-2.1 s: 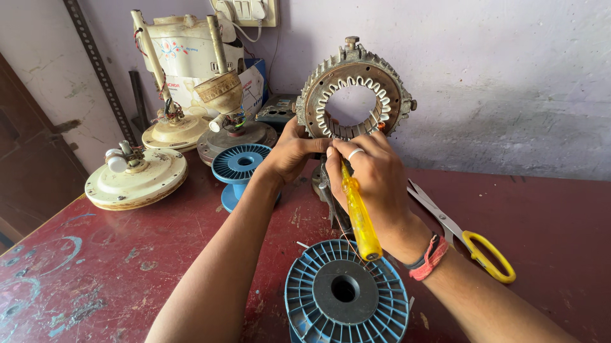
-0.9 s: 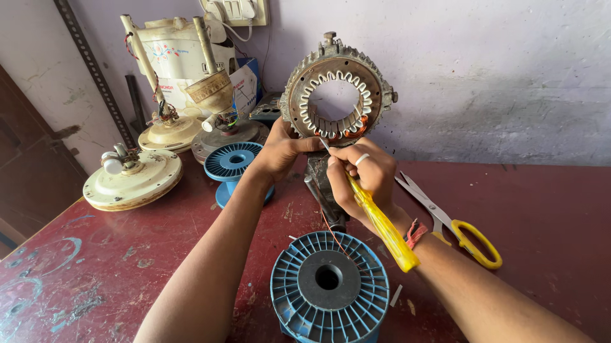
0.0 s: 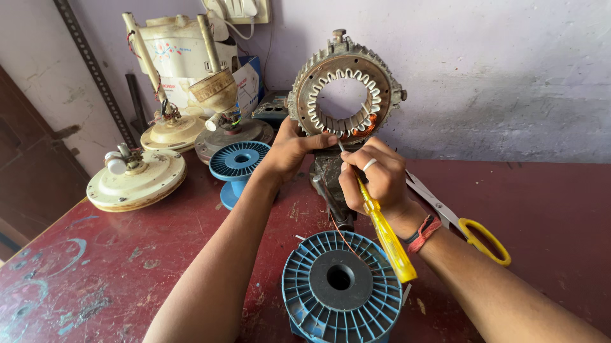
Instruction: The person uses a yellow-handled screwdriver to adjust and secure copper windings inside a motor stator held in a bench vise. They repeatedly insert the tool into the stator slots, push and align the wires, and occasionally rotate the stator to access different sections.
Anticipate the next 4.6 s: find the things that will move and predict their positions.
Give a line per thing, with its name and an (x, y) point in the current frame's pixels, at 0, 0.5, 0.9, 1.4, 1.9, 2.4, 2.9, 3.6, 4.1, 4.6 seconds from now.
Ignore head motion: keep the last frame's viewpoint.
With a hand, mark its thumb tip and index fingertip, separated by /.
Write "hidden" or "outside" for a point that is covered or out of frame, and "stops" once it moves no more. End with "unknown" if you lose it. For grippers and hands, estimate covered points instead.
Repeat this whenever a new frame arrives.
yellow-handled screwdriver: (374, 212) (377, 209) (376, 209) (378, 211) (383, 205) (384, 201) (387, 202) (396, 176) (411, 137) (377, 174)
left hand: (333, 141)/(329, 112) (335, 139)/(330, 117) (333, 140)/(335, 125) (334, 139)/(338, 129) (333, 140)/(336, 127) (336, 140)/(340, 130) (335, 140)/(337, 127) (331, 141)/(336, 130) (334, 143)/(336, 130) (331, 141)/(335, 124)
right hand: (350, 163)/(350, 161) (354, 161)/(349, 158) (353, 163)/(354, 162) (355, 165)/(353, 162) (357, 159)/(353, 157) (358, 156)/(354, 152) (361, 160)/(356, 159) (347, 140)/(341, 138) (350, 126)/(345, 135) (334, 146)/(331, 144)

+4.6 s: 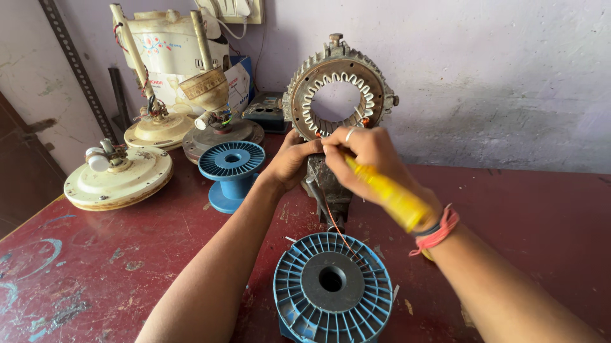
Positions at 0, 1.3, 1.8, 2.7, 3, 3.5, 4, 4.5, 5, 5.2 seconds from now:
yellow-handled screwdriver: (370, 177) (378, 77) (383, 143) (422, 96) (409, 89) (394, 90) (380, 128) (385, 171) (415, 157) (405, 155)
left hand: (324, 144)/(328, 127) (327, 148)/(332, 129) (323, 138)/(330, 130) (329, 141)/(326, 113) (329, 145)/(330, 131) (327, 144)/(331, 132) (328, 145)/(332, 135) (327, 142)/(328, 130) (328, 145)/(324, 123) (329, 145)/(324, 124)
right hand: (329, 149)/(326, 147) (332, 122)/(338, 124) (328, 138)/(337, 146) (355, 118)/(360, 118) (351, 115)/(356, 124) (347, 115)/(347, 124) (339, 132)/(344, 138) (341, 147)/(342, 147) (364, 127)/(357, 130) (364, 124)/(358, 126)

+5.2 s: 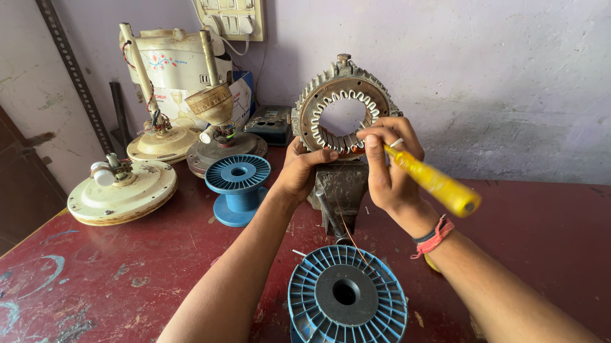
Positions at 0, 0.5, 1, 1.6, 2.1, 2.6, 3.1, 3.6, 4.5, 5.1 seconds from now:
yellow-handled screwdriver: (411, 166) (420, 152) (403, 177) (380, 203) (373, 202) (377, 202) (370, 209) (384, 172) (405, 120) (393, 150)
right hand: (372, 136)/(364, 137) (367, 145)/(367, 143) (359, 155)/(359, 152) (346, 164)/(351, 164) (348, 161)/(354, 164) (350, 164)/(357, 166) (345, 167)/(353, 170) (353, 157)/(354, 155) (349, 139)/(355, 134) (344, 153)/(346, 150)

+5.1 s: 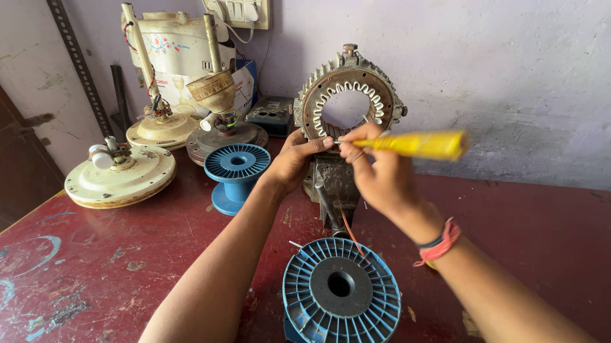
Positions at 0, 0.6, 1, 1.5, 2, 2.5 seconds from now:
yellow-handled screwdriver: (395, 144) (400, 100) (402, 165) (432, 115) (412, 117) (414, 144)
left hand: (328, 141)/(330, 130) (329, 145)/(330, 128) (329, 146)/(329, 129) (338, 147)/(332, 126) stops
right hand: (345, 145)/(348, 142) (352, 128)/(359, 124) (349, 152)/(350, 149) (376, 129)/(376, 129) (364, 132)/(362, 133) (363, 138)/(359, 141)

